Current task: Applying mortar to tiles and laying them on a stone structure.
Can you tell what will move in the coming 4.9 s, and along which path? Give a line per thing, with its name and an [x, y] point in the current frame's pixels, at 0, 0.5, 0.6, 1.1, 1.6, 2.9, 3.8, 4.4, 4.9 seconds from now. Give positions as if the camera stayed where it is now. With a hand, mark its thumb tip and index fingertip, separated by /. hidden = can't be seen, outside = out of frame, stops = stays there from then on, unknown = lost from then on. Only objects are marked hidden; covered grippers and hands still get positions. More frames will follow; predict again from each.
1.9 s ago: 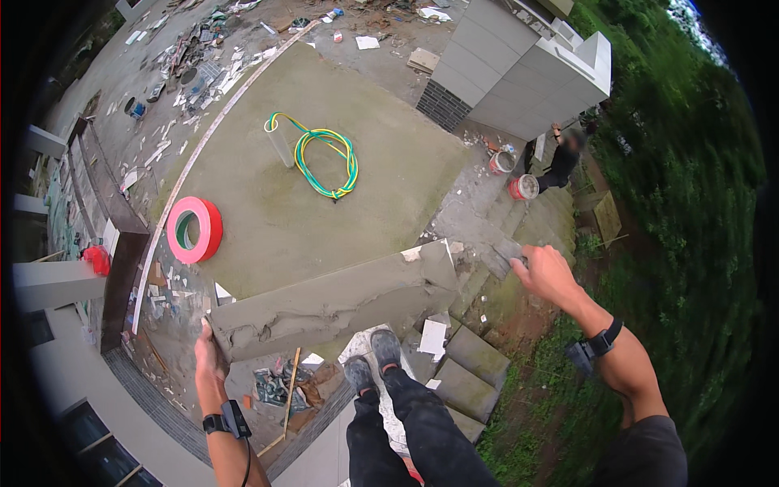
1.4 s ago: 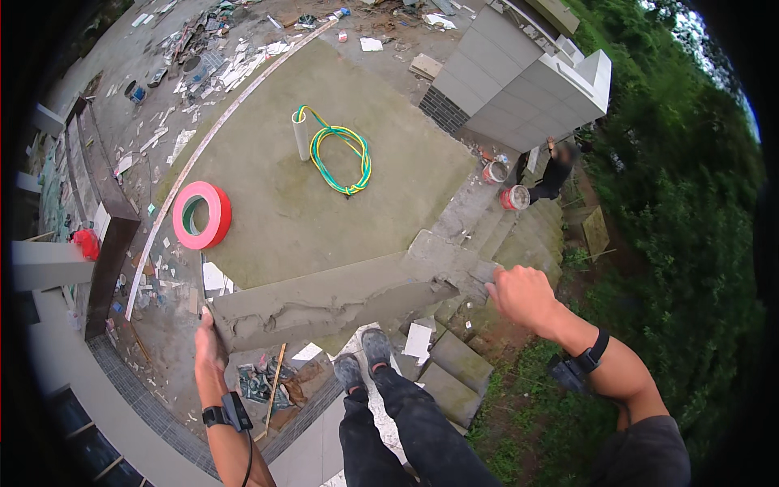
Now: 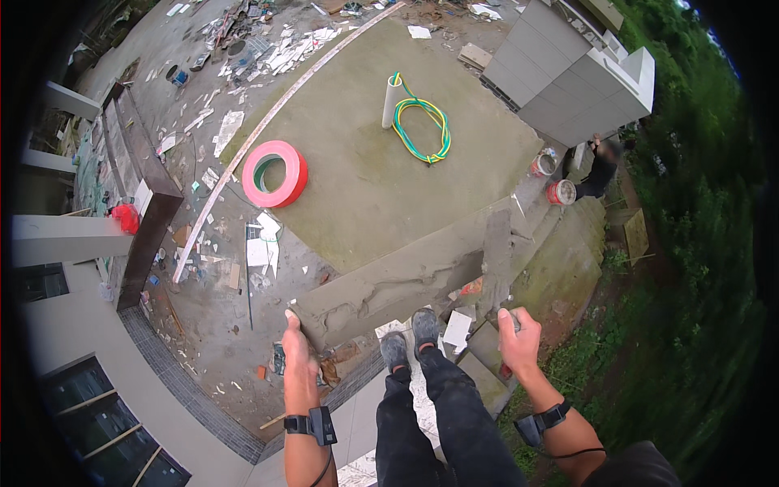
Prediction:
long mortar-coated tile: [408, 276] [421, 276] [423, 275] [420, 271] [419, 270] [400, 105] [358, 90] [364, 95] [376, 77]
red-handled flat trowel: [498, 286] [431, 338] [445, 348] [458, 314] [569, 263] [589, 91] [479, 65] [509, 51] [562, 28]
left hand: [287, 311]/[306, 307] [294, 335]/[314, 325] [295, 334]/[315, 325] [293, 334]/[313, 324] [291, 334]/[311, 325] [172, 136]/[231, 137] [233, 96]/[243, 122] [237, 95]/[247, 125] [342, 140]/[325, 136]
right hand: [497, 313]/[500, 327] [437, 352]/[448, 357] [449, 365]/[460, 370] [466, 334]/[480, 344] [559, 284]/[561, 278] [590, 113]/[587, 112] [477, 74]/[474, 76] [511, 68]/[520, 72] [596, 52]/[594, 38]

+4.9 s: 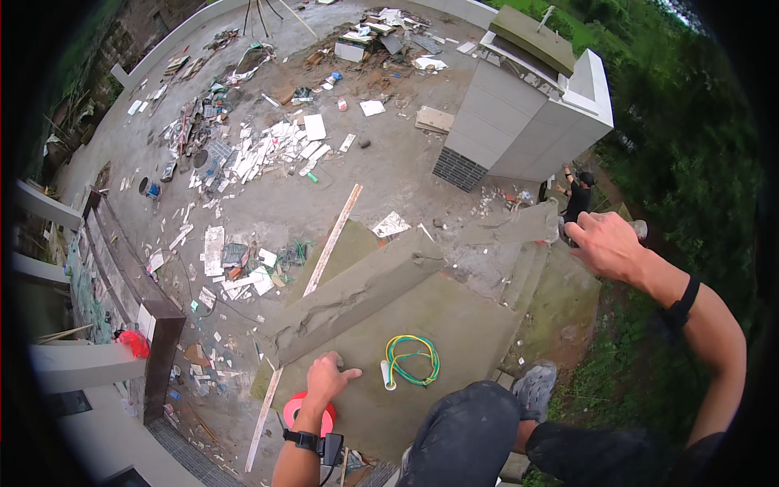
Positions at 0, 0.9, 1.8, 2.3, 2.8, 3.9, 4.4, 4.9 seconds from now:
red-handled flat trowel: [542, 224] [447, 255] [464, 262] [549, 245] [526, 280] [474, 270] [460, 278] [451, 272]
left hand: [352, 369]/[336, 367] [359, 377]/[338, 372] [358, 376]/[338, 371] [342, 390]/[322, 383] [332, 385]/[321, 381] [328, 390]/[317, 386] stops
right hand: [577, 253]/[576, 233] [473, 247]/[459, 241] [481, 262]/[475, 248] [564, 233]/[556, 224] [540, 271]/[533, 264] [486, 261]/[489, 260] [469, 273]/[471, 271] [460, 271]/[464, 268]

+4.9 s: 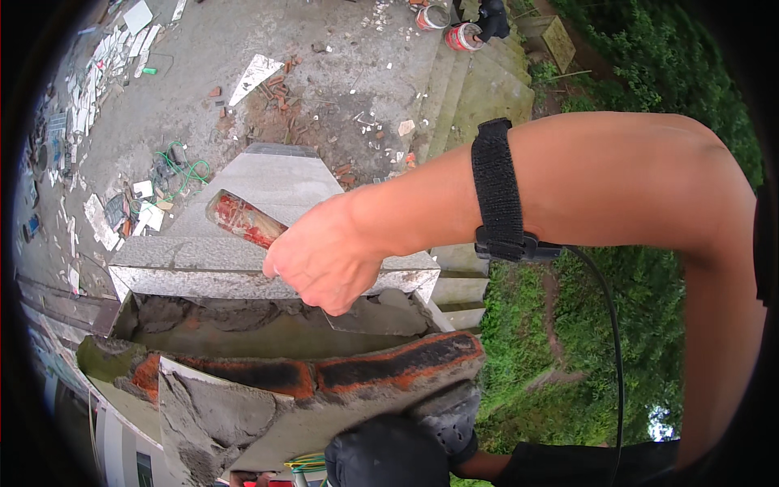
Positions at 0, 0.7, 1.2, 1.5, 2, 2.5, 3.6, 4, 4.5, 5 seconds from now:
red-handled flat trowel: [323, 286] [326, 265] [416, 227] [402, 232] [340, 248] [326, 197] [214, 329] [242, 329] [233, 322] [332, 301]
left hand: [266, 474]/[254, 477] [264, 464]/[252, 468] [265, 472]/[254, 475] [264, 473]/[254, 475] [272, 465]/[260, 468] [276, 469]/[265, 474] [271, 476]/[263, 478] [242, 481]/[247, 476] [272, 476]/[260, 477] [284, 461]/[264, 467]
right hand: [343, 271]/[351, 260] [360, 240]/[369, 230] [446, 211]/[444, 200] [428, 218]/[425, 209] [374, 231]/[374, 225] [364, 176]/[358, 164] [215, 315]/[245, 313] [258, 325]/[291, 316] [245, 299]/[276, 296] [334, 289]/[356, 273]

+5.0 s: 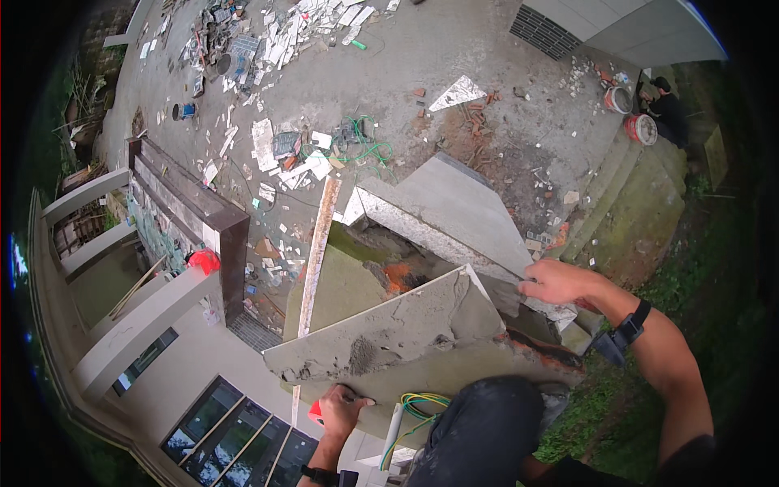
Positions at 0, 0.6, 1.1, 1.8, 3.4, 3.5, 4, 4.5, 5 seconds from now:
red-handled flat trowel: [514, 296] [473, 415] [468, 393] [444, 412] [357, 413] [365, 412] [451, 407] [413, 407] [429, 408]
left hand: [371, 403]/[350, 399] [386, 385]/[366, 382] [389, 374]/[371, 367] [388, 374]/[369, 365] [399, 371]/[382, 362] [395, 370]/[377, 362] [391, 371]/[371, 365] stops
right hand: [524, 287]/[535, 286] [497, 440]/[528, 427] [482, 414]/[493, 413] [447, 420]/[458, 428] [373, 431]/[380, 422] [382, 430]/[391, 422] [455, 419]/[466, 424] [432, 426]/[445, 426] [441, 429]/[462, 417]

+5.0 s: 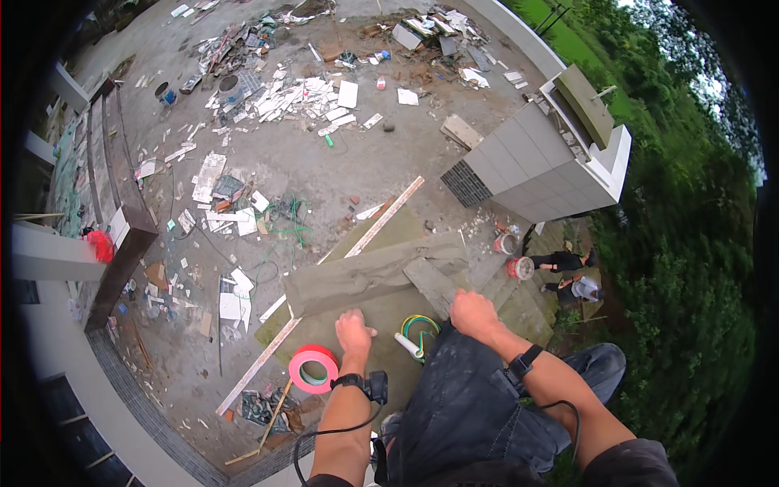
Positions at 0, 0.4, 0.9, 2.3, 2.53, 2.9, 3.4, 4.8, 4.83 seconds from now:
long mortar-coated tile: [375, 273] [375, 273] [375, 273] [375, 273] [375, 273] [375, 273] [375, 273] [363, 272] [359, 267]
red-handled flat trowel: [444, 297] [466, 297] [472, 279] [467, 246] [462, 230] [465, 250] [479, 224] [372, 286] [363, 280]
left hand: [371, 331]/[360, 321] [371, 332]/[360, 321] [371, 332]/[360, 322] [370, 339]/[358, 330] [370, 339]/[358, 330] [366, 343]/[356, 334] [369, 338]/[357, 330] [280, 278]/[284, 279] [280, 276]/[285, 277]
right hand: [455, 306]/[462, 304] [477, 300]/[484, 309] [482, 277]/[488, 284] [481, 244]/[493, 248] [468, 230]/[475, 232] [476, 251]/[484, 252] [488, 231]/[496, 233] [379, 282]/[392, 290] [372, 278]/[385, 285]

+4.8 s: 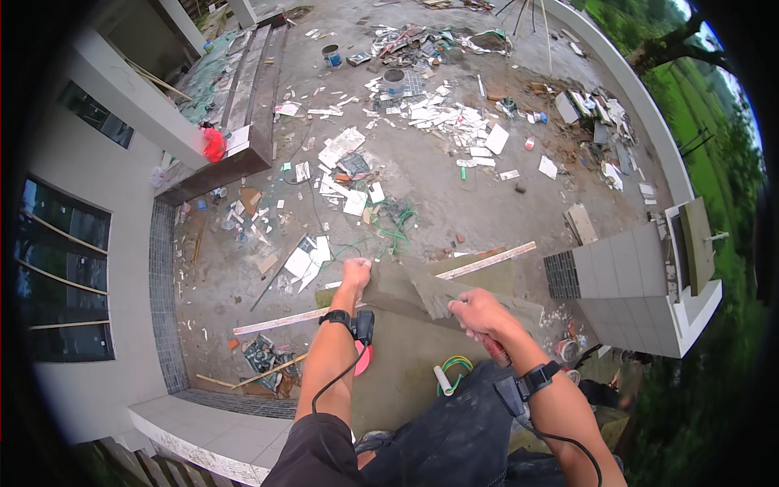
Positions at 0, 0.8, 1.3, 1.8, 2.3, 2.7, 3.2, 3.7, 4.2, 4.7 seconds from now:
long mortar-coated tile: [441, 295] [434, 307] [438, 315] [429, 321] [443, 315] [449, 314] [449, 314] [449, 314] [453, 317] [439, 327]
red-handled flat trowel: [444, 302] [424, 287] [433, 297] [520, 303] [532, 328] [472, 308] [391, 377] [375, 385] [387, 380] [387, 380]
left hand: [369, 261]/[373, 265] [361, 273]/[367, 273] [353, 285]/[361, 285] [342, 287]/[348, 289] [354, 274]/[349, 287] [457, 391]/[450, 352] [368, 415]/[355, 413] [349, 414]/[336, 411] [350, 322]/[343, 324] [346, 278]/[348, 293]
right hand: [453, 304]/[459, 317] [432, 291]/[438, 294] [441, 303]/[448, 307] [533, 317]/[544, 320] [538, 350]/[542, 357] [456, 336]/[457, 337] [565, 331]/[562, 338] [548, 325]/[544, 331] [531, 322]/[522, 325] [532, 326]/[522, 322]

